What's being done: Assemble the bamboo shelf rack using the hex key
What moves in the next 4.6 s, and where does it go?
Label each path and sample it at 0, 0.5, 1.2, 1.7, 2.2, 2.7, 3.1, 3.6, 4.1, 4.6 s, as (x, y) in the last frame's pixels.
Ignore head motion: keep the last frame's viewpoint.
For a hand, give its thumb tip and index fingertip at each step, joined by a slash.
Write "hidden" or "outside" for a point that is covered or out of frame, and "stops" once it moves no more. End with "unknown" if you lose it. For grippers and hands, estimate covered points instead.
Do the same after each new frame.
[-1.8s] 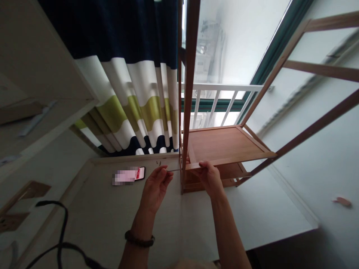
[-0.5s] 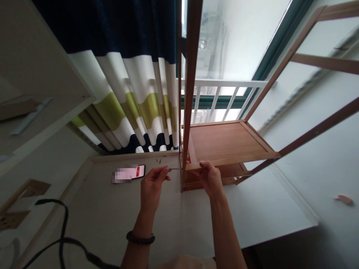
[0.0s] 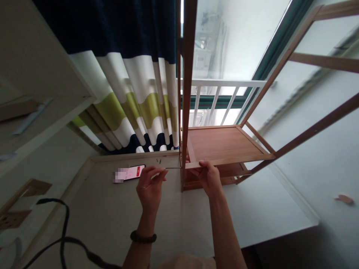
bamboo shelf panel: (222, 145) (222, 146) (221, 145) (229, 139) (222, 143) (221, 143) (221, 143) (222, 145) (220, 145) (225, 142)

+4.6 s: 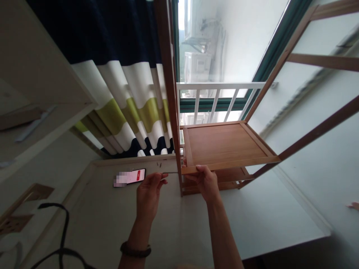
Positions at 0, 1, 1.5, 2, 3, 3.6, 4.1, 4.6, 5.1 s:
hex key: (170, 173) (171, 173) (170, 175) (171, 174) (172, 174) (174, 175) (174, 175) (173, 175) (166, 181)
bamboo shelf panel: (223, 146) (222, 146) (221, 149) (222, 149) (222, 150) (225, 146) (220, 149) (218, 153) (218, 155)
left hand: (159, 175)/(159, 175) (164, 173)/(162, 168) (161, 181)/(161, 177) (164, 177)/(164, 176) (166, 175)/(165, 170) (166, 175)/(166, 171) (167, 178)/(167, 173) (166, 176)/(166, 172) (162, 175)/(168, 173)

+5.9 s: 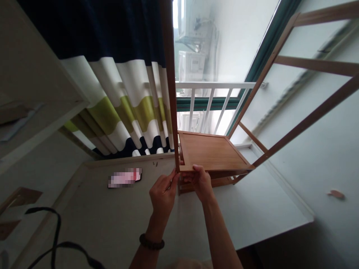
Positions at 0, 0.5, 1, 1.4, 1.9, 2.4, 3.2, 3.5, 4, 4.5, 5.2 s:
hex key: (169, 184) (170, 184) (169, 183) (168, 192) (157, 206) (150, 200) (185, 204) (193, 201) hidden hidden hidden
left hand: (178, 177)/(178, 170) (179, 178)/(177, 171) (169, 182)/(171, 174) (172, 192)/(171, 183) (160, 196)/(161, 191) (151, 197)/(151, 192) (157, 202)/(157, 195) (158, 193)/(156, 186) (154, 183)/(155, 174) (160, 166)/(157, 164) (155, 175)/(155, 176)
right hand: (194, 166)/(188, 164) (195, 166)/(187, 164) (197, 172)/(191, 169) (191, 188)/(189, 189) (165, 205)/(165, 200) (152, 200)/(152, 197) (186, 206)/(186, 206) (195, 201)/(195, 197) (199, 200)/(199, 199) (197, 200)/(198, 199) (196, 199)/(198, 198)

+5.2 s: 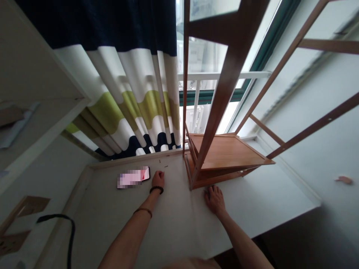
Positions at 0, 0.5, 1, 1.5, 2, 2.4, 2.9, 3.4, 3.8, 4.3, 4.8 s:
bamboo shelf panel: (227, 152) (227, 152) (227, 152) (227, 152) (227, 152) (227, 152) (211, 151) (245, 146) (245, 144) (241, 145) (244, 140)
small screw: (161, 173) (174, 183) (211, 186) (246, 175) (270, 170) (285, 142) (270, 143) (271, 150) (277, 147) stops
left hand: (163, 173)/(163, 173) (179, 179)/(177, 180) (214, 185)/(211, 186) (249, 175)/(243, 176) (274, 174)/(269, 174) (270, 136)/(262, 139) (245, 141)/(239, 141) (275, 162)/(269, 172) (268, 147)/(269, 151) (265, 148)/(266, 150) (269, 146)/(270, 149)
right hand: (207, 193)/(208, 192) (211, 191)/(213, 188) (228, 182)/(226, 182) (257, 176)/(253, 177) (276, 171)/(270, 172) (291, 143)/(281, 144) (274, 140)/(267, 145) (272, 147)/(267, 152) (283, 147)/(275, 148) (283, 145)/(275, 146) (286, 148)/(273, 143)

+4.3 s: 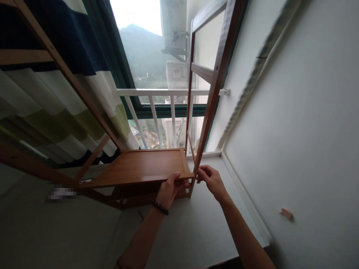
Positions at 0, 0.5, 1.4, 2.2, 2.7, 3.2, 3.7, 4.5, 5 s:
bamboo shelf panel: (147, 167) (146, 162) (146, 158) stops
right hand: (199, 170)/(197, 171) (200, 175)/(195, 167) (201, 169)/(192, 164) (199, 170)/(192, 167) (198, 169)/(193, 169) (199, 160)/(198, 166) (201, 150)/(206, 157) (194, 138)/(192, 140) (191, 128)/(197, 137)

